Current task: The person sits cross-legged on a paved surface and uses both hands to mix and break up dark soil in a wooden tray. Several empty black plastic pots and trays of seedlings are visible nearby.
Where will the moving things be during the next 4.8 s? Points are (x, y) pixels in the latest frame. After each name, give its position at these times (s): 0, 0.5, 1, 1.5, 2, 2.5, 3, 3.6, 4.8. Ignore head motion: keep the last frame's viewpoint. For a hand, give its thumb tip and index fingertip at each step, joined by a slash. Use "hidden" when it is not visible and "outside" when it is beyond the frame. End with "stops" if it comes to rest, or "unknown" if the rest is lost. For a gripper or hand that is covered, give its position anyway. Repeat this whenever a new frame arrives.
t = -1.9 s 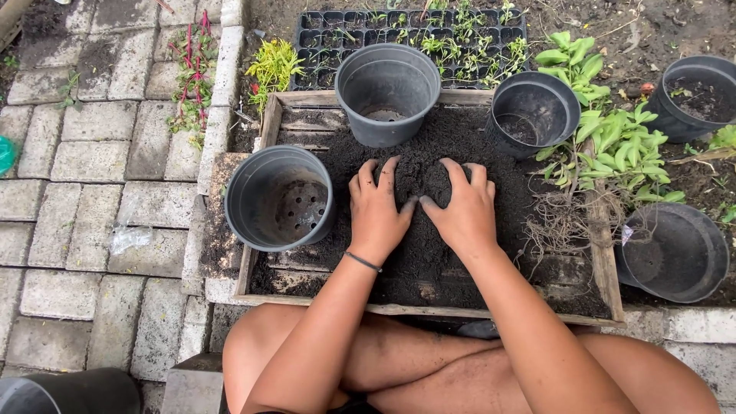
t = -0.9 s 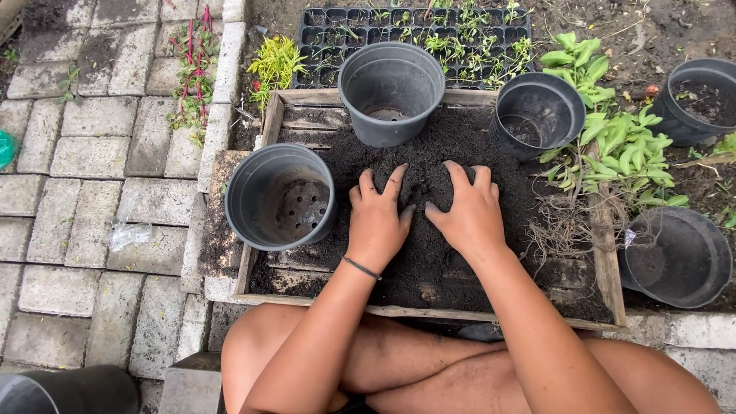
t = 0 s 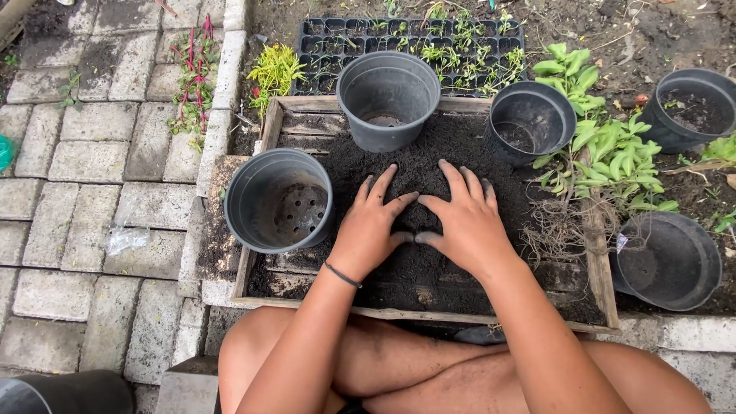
left hand: (407, 238)/(413, 195) (402, 229)/(408, 203) (397, 229)/(403, 208) (411, 194)/(386, 154) (410, 189)/(399, 166) (407, 242)/(397, 182) (405, 231)/(410, 208) (393, 199)/(400, 171) (378, 246)/(359, 197)
right hand: (425, 240)/(426, 203) (427, 231)/(426, 208) (427, 235)/(427, 213) (455, 174)/(465, 157) (430, 187)/(444, 162) (435, 246)/(437, 189) (429, 230)/(427, 213) (424, 196)/(435, 169) (479, 244)/(483, 198)

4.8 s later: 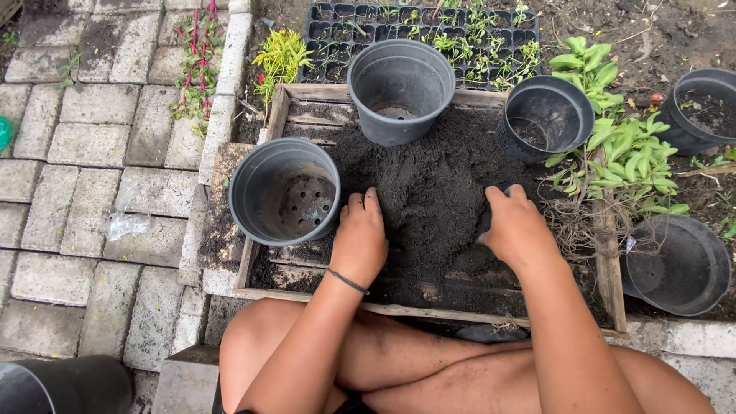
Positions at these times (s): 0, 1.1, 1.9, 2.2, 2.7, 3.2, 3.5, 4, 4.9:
left hand: (382, 239)/(364, 189) (403, 230)/(402, 163) (418, 231)/(414, 154) (409, 224)/(417, 165) (398, 185)/(392, 139) (412, 235)/(421, 158) (401, 218)/(422, 168) (415, 209)/(416, 134) (409, 187)/(396, 139)
right hand: (485, 241)/(491, 194) (448, 234)/(455, 164) (426, 230)/(449, 149) (435, 223)/(443, 164) (457, 180)/(465, 150) (434, 230)/(438, 161) (441, 218)/(436, 172) (438, 194)/(442, 140) (451, 180)/(457, 148)

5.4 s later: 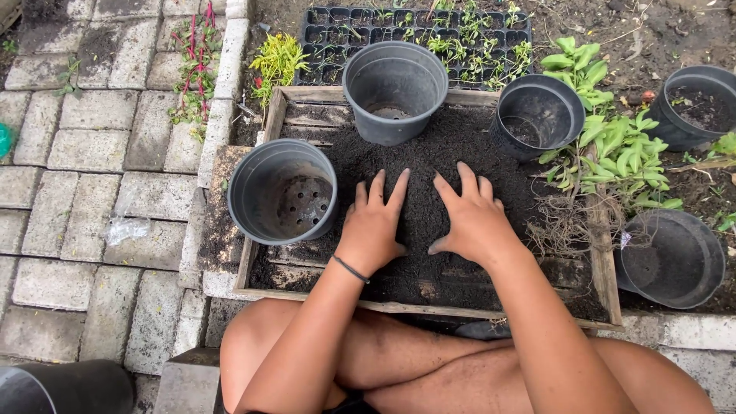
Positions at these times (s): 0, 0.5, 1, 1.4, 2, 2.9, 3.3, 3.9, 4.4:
left hand: (400, 252)/(402, 172) (386, 216)/(402, 176) (408, 194)/(395, 141) (411, 234)/(414, 157) (393, 195)/(397, 151) (408, 249)/(397, 175) (409, 227)/(400, 164) (413, 207)/(400, 154) (415, 234)/(408, 162)
right hand: (436, 253)/(439, 181) (449, 229)/(441, 181) (438, 182)/(457, 147) (420, 243)/(430, 166) (441, 194)/(446, 166) (430, 256)/(456, 177) (431, 231)/(448, 163) (428, 212)/(453, 151) (432, 227)/(435, 163)

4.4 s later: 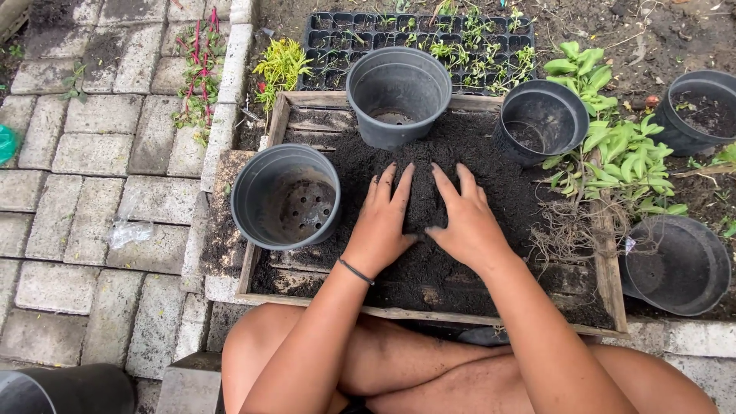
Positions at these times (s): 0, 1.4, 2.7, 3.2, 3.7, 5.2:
left hand: (416, 238)/(410, 166) (397, 224)/(410, 179) (428, 258)/(409, 169) (412, 261)/(405, 185) (403, 216)/(403, 176) (394, 185)/(379, 151)
right hand: (434, 231)/(436, 166) (444, 223)/(434, 182) (427, 195)/(439, 162) (433, 261)/(431, 180) (436, 221)/(440, 167) (444, 183)/(463, 152)

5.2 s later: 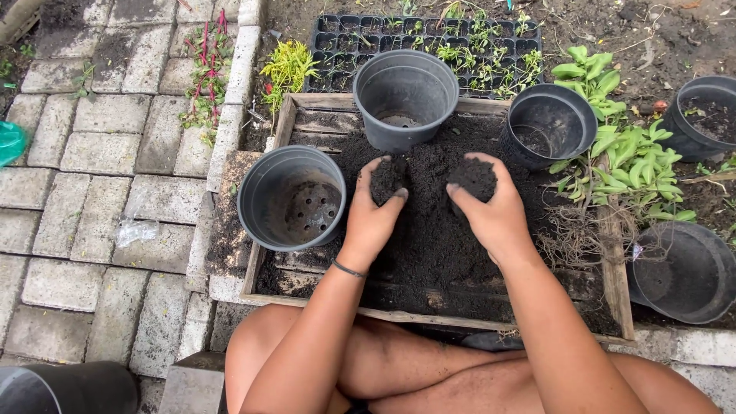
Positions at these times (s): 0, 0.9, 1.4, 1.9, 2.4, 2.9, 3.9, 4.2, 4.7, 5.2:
pile of dark soil: (431, 194) (424, 206) (438, 191) (422, 208) (425, 196) (425, 209) (436, 198) (440, 200) (427, 211) (431, 195)
left hand: (400, 188)/(386, 154) (401, 218)/(410, 183) (413, 212)/(421, 152) (404, 241)/(409, 181) (405, 196)/(393, 160) (414, 248)/(409, 167) (415, 215)/(413, 169) (410, 209)/(410, 172) (408, 249)/(415, 182) (407, 207)/(404, 165)
right hand: (451, 188)/(470, 156) (444, 227)/(436, 187) (450, 195)/(454, 153) (430, 237)/(428, 186) (442, 198)/(454, 168) (419, 261)/(433, 173) (442, 212)/(444, 178) (440, 211)/(448, 167) (441, 255)/(440, 192) (447, 215)/(457, 174)

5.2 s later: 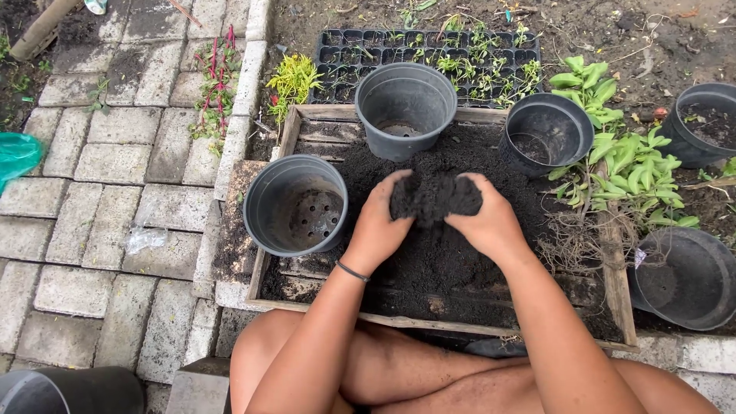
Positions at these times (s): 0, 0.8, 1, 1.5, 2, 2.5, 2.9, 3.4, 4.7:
pile of dark soil: (434, 200) (424, 207) (427, 214) (433, 202) (433, 199) (430, 212) (435, 199) (429, 201) (445, 194)
left hand: (410, 212)/(408, 170) (422, 216)/(415, 171) (421, 255)/(418, 182) (408, 207)/(412, 178) (437, 209)/(418, 165) (416, 246)/(420, 186) (412, 208)/(411, 178) (420, 203)/(418, 166) (425, 213)/(417, 155)
right hand: (449, 220)/(460, 180) (438, 220)/(433, 181) (431, 258)/(433, 188) (451, 209)/(460, 178) (431, 203)/(438, 167) (437, 243)/(433, 192) (445, 207)/(459, 172) (445, 222)/(434, 170) (465, 180)/(476, 147)

